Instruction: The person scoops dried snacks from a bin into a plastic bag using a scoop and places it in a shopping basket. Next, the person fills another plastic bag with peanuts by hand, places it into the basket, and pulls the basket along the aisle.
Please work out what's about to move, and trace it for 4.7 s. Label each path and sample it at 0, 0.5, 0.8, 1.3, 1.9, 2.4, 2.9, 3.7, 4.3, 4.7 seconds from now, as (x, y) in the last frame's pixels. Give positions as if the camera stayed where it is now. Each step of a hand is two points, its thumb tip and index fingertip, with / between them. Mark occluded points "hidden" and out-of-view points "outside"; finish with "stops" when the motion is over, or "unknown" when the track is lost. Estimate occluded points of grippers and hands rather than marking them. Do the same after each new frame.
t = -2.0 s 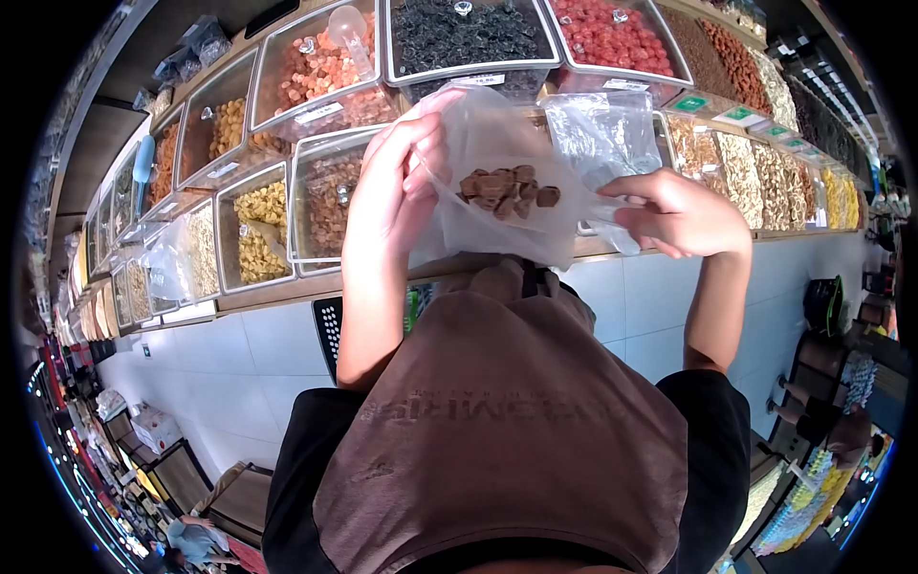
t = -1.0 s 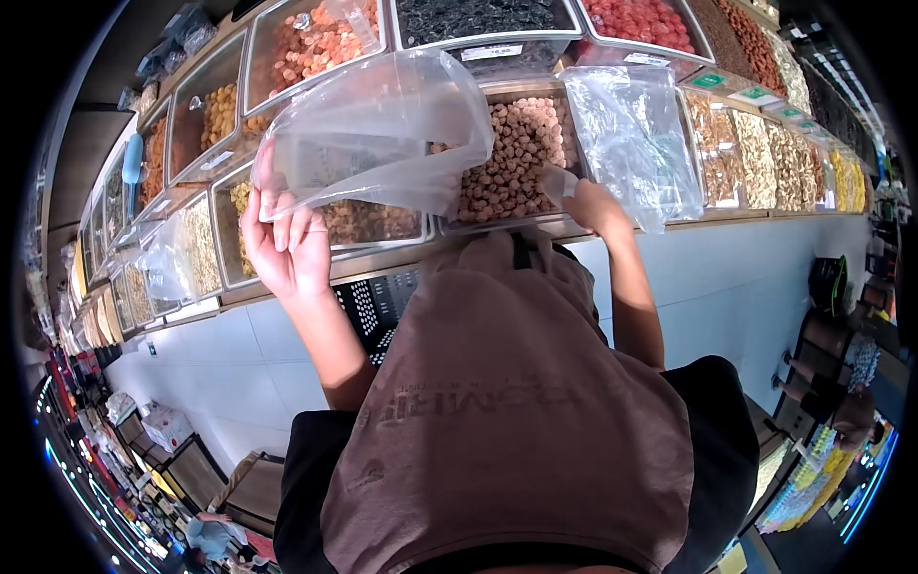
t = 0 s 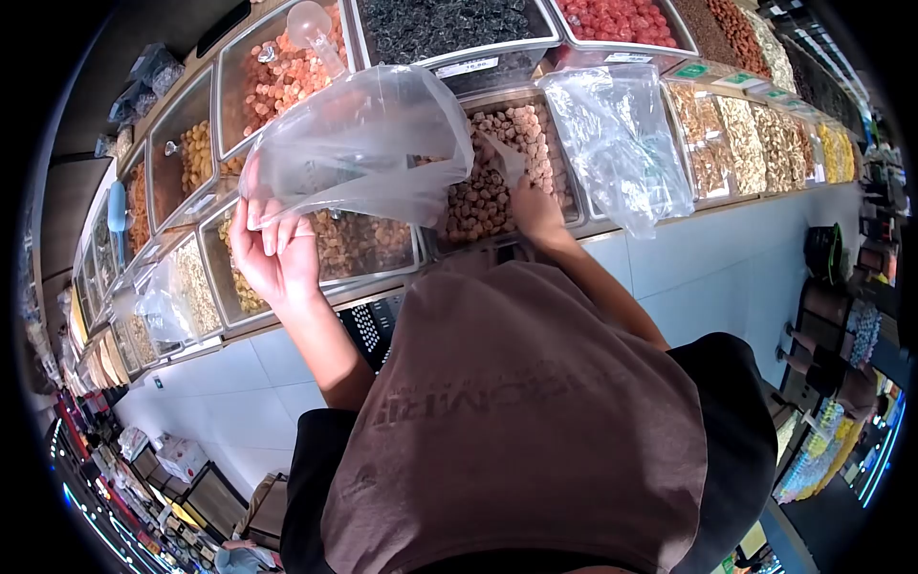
clear plastic bag of dried snacks: (369, 149) (366, 148) (368, 163) (435, 135) (390, 152) (392, 151) (396, 164) (455, 190) (433, 208) (432, 206)
clear plastic scoop: (508, 161) (487, 153) (497, 151) (547, 86) (567, 147) (526, 199) (514, 193) (507, 181) (493, 168) (509, 152)
left hand: (239, 206)/(255, 158) (262, 194)/(278, 153) (272, 204)/(278, 167) (358, 159)/(359, 112) (309, 176)/(302, 139) (292, 184)/(274, 159) (332, 174)/(307, 157) (433, 198)/(421, 179) (355, 152)/(368, 150) (335, 169)/(346, 134)
right hand: (521, 199)/(534, 178) (496, 169)/(492, 182) (519, 175)/(513, 184) (643, 128)/(624, 118) (617, 172)/(628, 168) (546, 205)/(554, 218) (519, 201)/(537, 217) (509, 204)/(511, 201) (496, 182)/(508, 197) (522, 175)/(532, 187)

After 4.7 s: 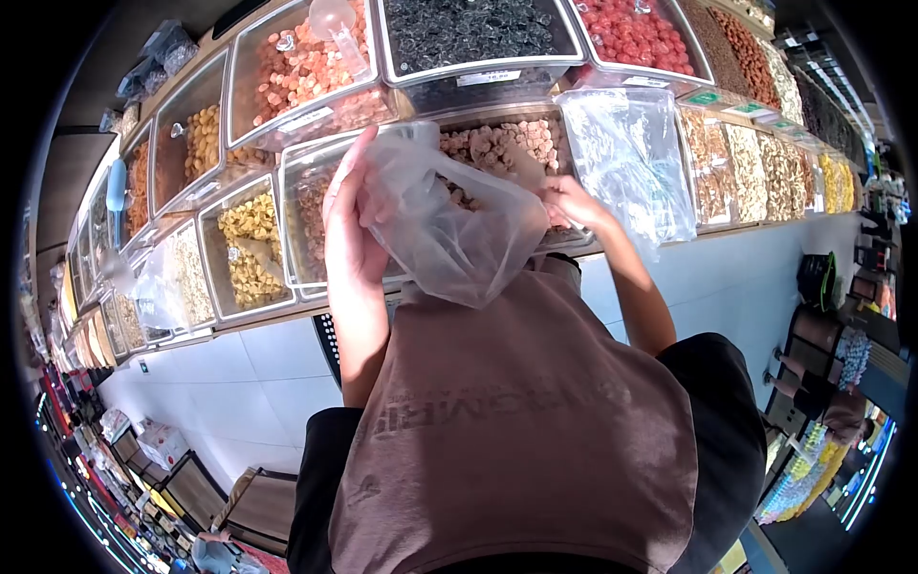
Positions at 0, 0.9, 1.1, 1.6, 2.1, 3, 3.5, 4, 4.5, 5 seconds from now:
clear plastic bag of dried snacks: (452, 218) (422, 221) (414, 224) (415, 217) (420, 218) (429, 220) (445, 220) (457, 228) (446, 219) (425, 211)
clear plastic scoop: (524, 166) (504, 123) (556, 155) (535, 170) (534, 171) (497, 166) (507, 147) (506, 167) (497, 178) (519, 212)
left hand: (355, 171)/(369, 135) (315, 183)/(315, 146) (300, 204)/(296, 167) (305, 202)/(299, 165) (310, 198)/(305, 165) (317, 197)/(312, 172) (360, 205)/(353, 181) (366, 196)/(362, 171) (344, 200)/(339, 180) (308, 213)/(302, 196)
right hand: (534, 191)/(543, 203) (569, 168)/(586, 160) (586, 182)/(591, 179) (547, 193)/(557, 196) (541, 203)/(551, 199) (498, 185)/(508, 183) (533, 171)/(538, 189) (572, 203)/(587, 210) (559, 208)/(570, 197) (531, 216)/(544, 232)

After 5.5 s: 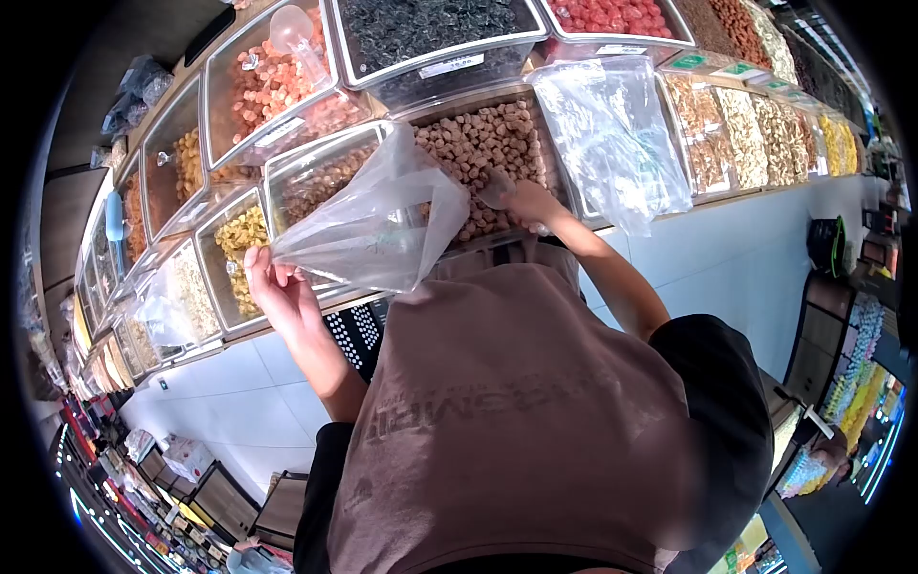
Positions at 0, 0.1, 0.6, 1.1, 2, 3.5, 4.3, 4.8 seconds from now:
clear plastic bag of dried snacks: (387, 218) (384, 221) (390, 217) (421, 223) (437, 208) (416, 241) (434, 233) (471, 208)
clear plastic scoop: (498, 189) (497, 186) (486, 165) (477, 154) (470, 221) (499, 167) (474, 150) (474, 133)
left hand: (264, 252)/(255, 245) (255, 262)/(248, 258) (266, 250)/(260, 246) (325, 229)/(314, 220) (358, 192)/(367, 187) (331, 253)/(334, 251) (405, 284)/(404, 291) (421, 265)/(430, 275)
right hand: (503, 195)/(518, 214) (499, 197)/(515, 215) (493, 177)/(507, 187) (490, 162)/(491, 179) (518, 220)/(530, 195) (512, 194)/(515, 197) (481, 168)/(497, 179) (499, 149)/(506, 167)

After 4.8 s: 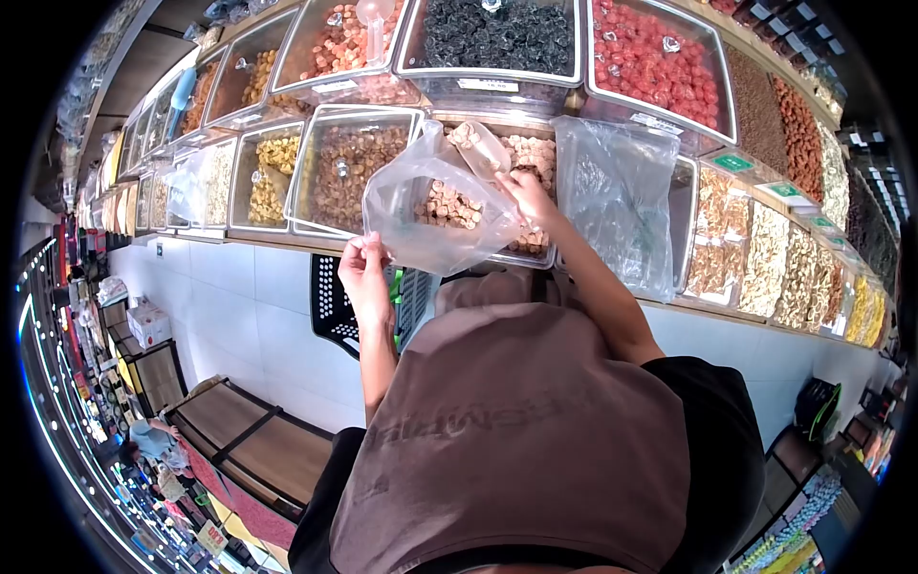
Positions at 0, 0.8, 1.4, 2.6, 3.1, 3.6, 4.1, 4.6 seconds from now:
clear plastic bag of dried snacks: (435, 208) (429, 213) (419, 194) (443, 221) (451, 229) (452, 223) (419, 222) (454, 207)
clear plastic scoop: (483, 151) (461, 184) (505, 189) (487, 154) (514, 165) (480, 180) (521, 169) hidden
left hand: (374, 235)/(377, 246) (380, 224)/(385, 231) (327, 225)/(329, 234) (414, 188)/(413, 199) (452, 150)/(452, 162) (452, 142)/(455, 152) (398, 118)/(404, 125) (294, 142)/(312, 138)
right hand: (498, 173)/(502, 191) (494, 222)/(504, 213) (501, 199)/(512, 209) (501, 181)/(508, 198) (554, 192)/(570, 210) (511, 217)/(521, 203) (539, 211)/(553, 210) (466, 272)/(504, 180)

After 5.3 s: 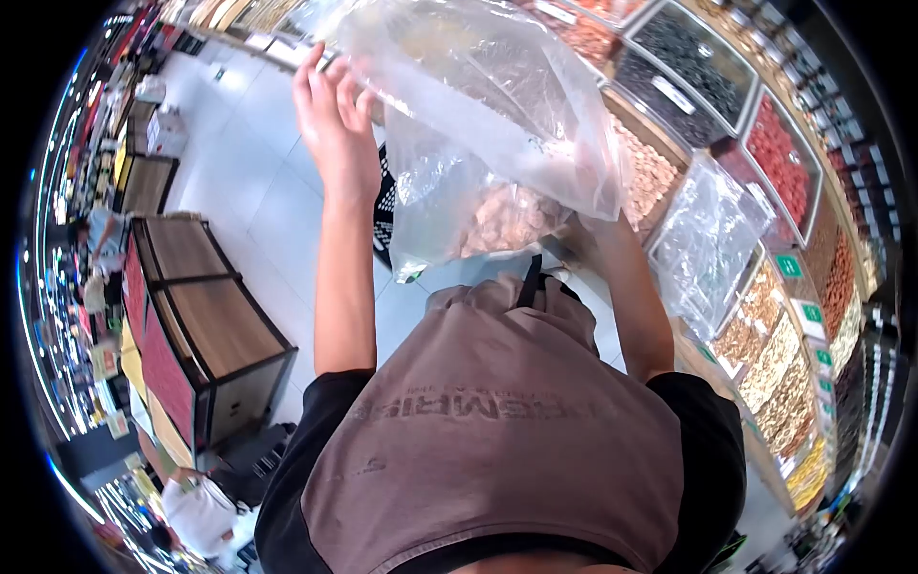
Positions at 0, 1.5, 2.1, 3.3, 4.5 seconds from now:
clear plastic bag of dried snacks: (488, 151) (341, 226) (393, 234) (408, 214) (408, 214)
left hand: (314, 73)/(327, 51) (317, 216)/(324, 217) (364, 220)/(366, 219) (360, 243)/(360, 246) (457, 71)/(457, 69)
right hand: (561, 151)/(543, 150) (352, 228)/(351, 224) (398, 257)/(400, 258) (440, 396)/(437, 399) (556, 209)/(550, 214)

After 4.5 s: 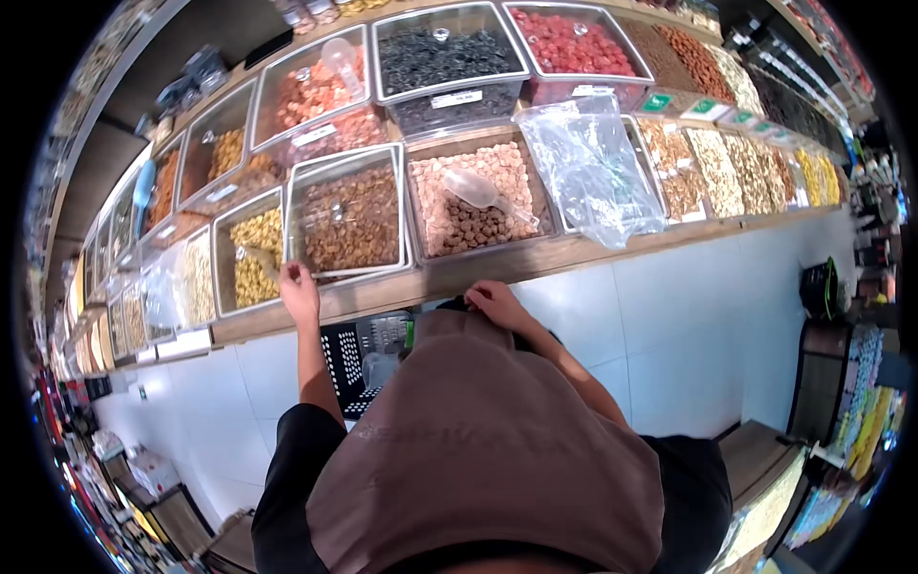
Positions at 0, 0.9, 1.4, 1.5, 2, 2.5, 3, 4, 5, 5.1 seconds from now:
bunch of empty clear plastic bags: (592, 166) (556, 177) (387, 479) (397, 488) (391, 436) (377, 430) (331, 434) (260, 442) (206, 441) (203, 439)
black shopping basket with green handle: (370, 359) (370, 359) (370, 359) (370, 359) (366, 368) (361, 368) (327, 376) (271, 389) (224, 393) (221, 393)
left hand: (302, 264)/(299, 261) (560, 213)/(562, 212) (411, 502)/(399, 488) (427, 488)/(424, 474) (406, 412)/(427, 415) (392, 419)/(415, 421) (338, 424)/(344, 418) (254, 428)/(267, 430) (201, 426)/(212, 433) (197, 426)/(208, 432)
right hand: (475, 285)/(475, 291) (571, 234)/(574, 227) (556, 307)/(548, 294) (549, 312)/(540, 300) (416, 394)/(392, 383) (404, 397)/(400, 387) (345, 403)/(342, 395) (253, 410)/(252, 403) (197, 417)/(197, 411) (193, 417)/(194, 411)

